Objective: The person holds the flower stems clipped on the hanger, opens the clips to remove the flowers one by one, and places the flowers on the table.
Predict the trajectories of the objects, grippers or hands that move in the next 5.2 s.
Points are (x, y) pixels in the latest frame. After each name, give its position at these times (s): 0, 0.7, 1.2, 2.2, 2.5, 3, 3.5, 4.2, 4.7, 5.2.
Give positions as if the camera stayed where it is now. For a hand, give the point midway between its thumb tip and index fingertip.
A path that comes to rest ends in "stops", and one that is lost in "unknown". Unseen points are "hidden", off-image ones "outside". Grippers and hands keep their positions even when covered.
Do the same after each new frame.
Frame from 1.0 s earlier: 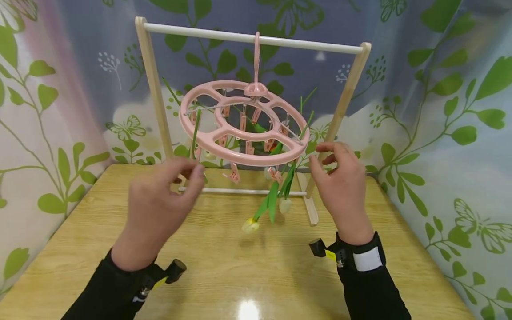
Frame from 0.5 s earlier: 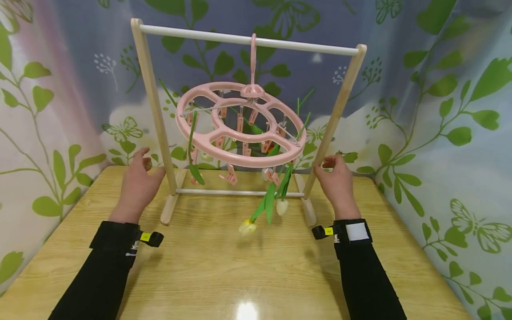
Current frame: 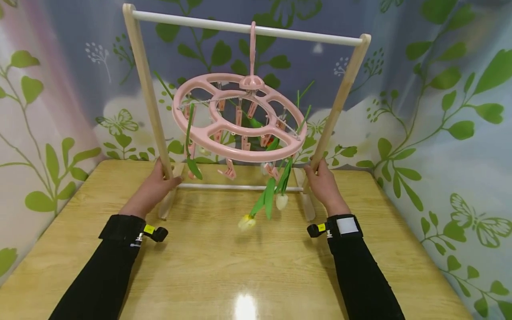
wooden rack with white rails: (244, 116) (243, 119) (242, 122) (244, 127) (244, 128) stops
pink round clip hanger: (240, 116) (240, 116) (240, 116) (240, 116) (240, 116) (240, 116) (240, 116) (240, 116) (242, 124) (245, 126)
yellow tulip: (269, 188) (269, 188) (269, 188) (269, 188) (269, 188) (269, 188) (269, 188) (269, 188) (269, 212) (262, 214)
left hand: (178, 164) (181, 176) (174, 189) (172, 203) (171, 205) (170, 206) (152, 209) (249, 219) (264, 208) (264, 201)
right hand: (305, 163) (307, 171) (302, 189) (304, 201) (304, 203) (304, 205) (329, 193) (306, 169) (295, 172) (253, 184)

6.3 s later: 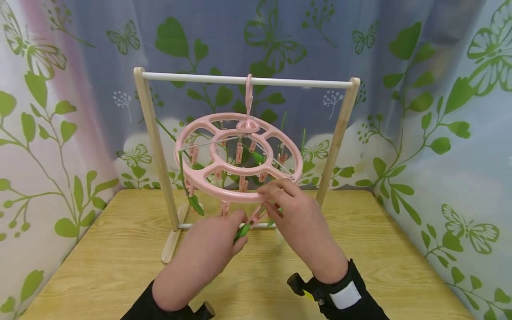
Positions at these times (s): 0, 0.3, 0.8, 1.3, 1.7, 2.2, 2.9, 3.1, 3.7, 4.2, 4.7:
pink round clip hanger: (239, 153) (238, 153) (245, 154) (238, 154) (226, 153) (225, 151) (222, 150) (220, 152) (242, 156) (238, 155) (237, 155)
yellow tulip: (245, 228) (246, 234) (229, 225) (215, 216) (223, 229) (212, 238) (218, 237) (220, 237) (230, 226) (241, 229) (240, 227)
left hand: (246, 231) (246, 240) (235, 228) (216, 213) (225, 229) (218, 238) (214, 231) (220, 234) (232, 228) (244, 230) (246, 229)
right hand: (260, 197) (255, 200) (266, 196) (267, 195) (269, 195) (263, 204) (260, 206) (262, 205) (275, 200) (253, 208) (255, 211)

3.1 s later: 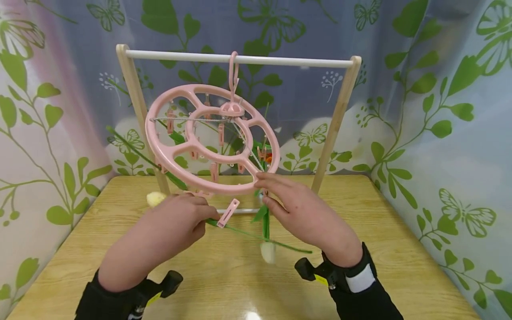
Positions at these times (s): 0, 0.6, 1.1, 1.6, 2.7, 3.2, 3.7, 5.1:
pink round clip hanger: (214, 137) (237, 141) (232, 140) stops
yellow tulip: (216, 223) (226, 212) (237, 215) (236, 213) (229, 216) (228, 212) stops
left hand: (215, 220) (227, 214) (240, 216) (242, 215) (231, 219) (229, 215) (222, 211) (223, 214)
right hand: (257, 191) (271, 186) (248, 193) (250, 197) (259, 207) (268, 208) stops

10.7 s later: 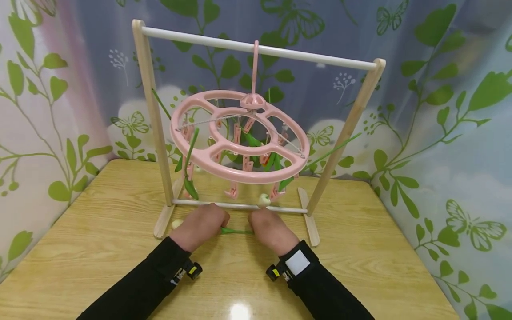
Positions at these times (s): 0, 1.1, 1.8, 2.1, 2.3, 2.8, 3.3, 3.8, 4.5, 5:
yellow tulip: (227, 230) (228, 233) (230, 245) stops
left hand: (219, 222) (221, 220) (239, 227) (227, 194) (221, 180) (225, 174) (238, 181) (220, 168) (225, 177) (209, 163)
right hand: (256, 223) (255, 223) (244, 224) (257, 202) (260, 191) (259, 185) (269, 179) (277, 176) (270, 173) (271, 174)

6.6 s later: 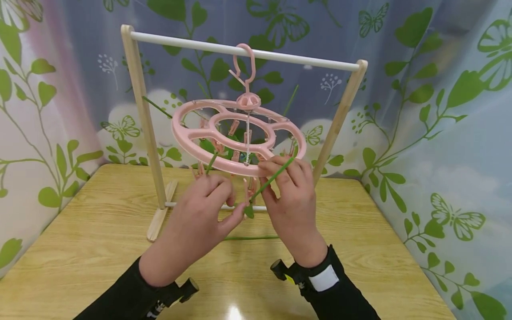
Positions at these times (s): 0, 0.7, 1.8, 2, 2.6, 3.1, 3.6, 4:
pink tulip: (261, 190) (252, 197) (246, 194) (246, 195) (243, 203) (239, 207) stops
left hand: (238, 204) (242, 205) (230, 196) (231, 198) (236, 205) (237, 208) (236, 209) (232, 207)
right hand: (261, 169) (259, 171) (313, 162) (301, 169) (261, 190) (250, 188) (250, 190) (248, 193)

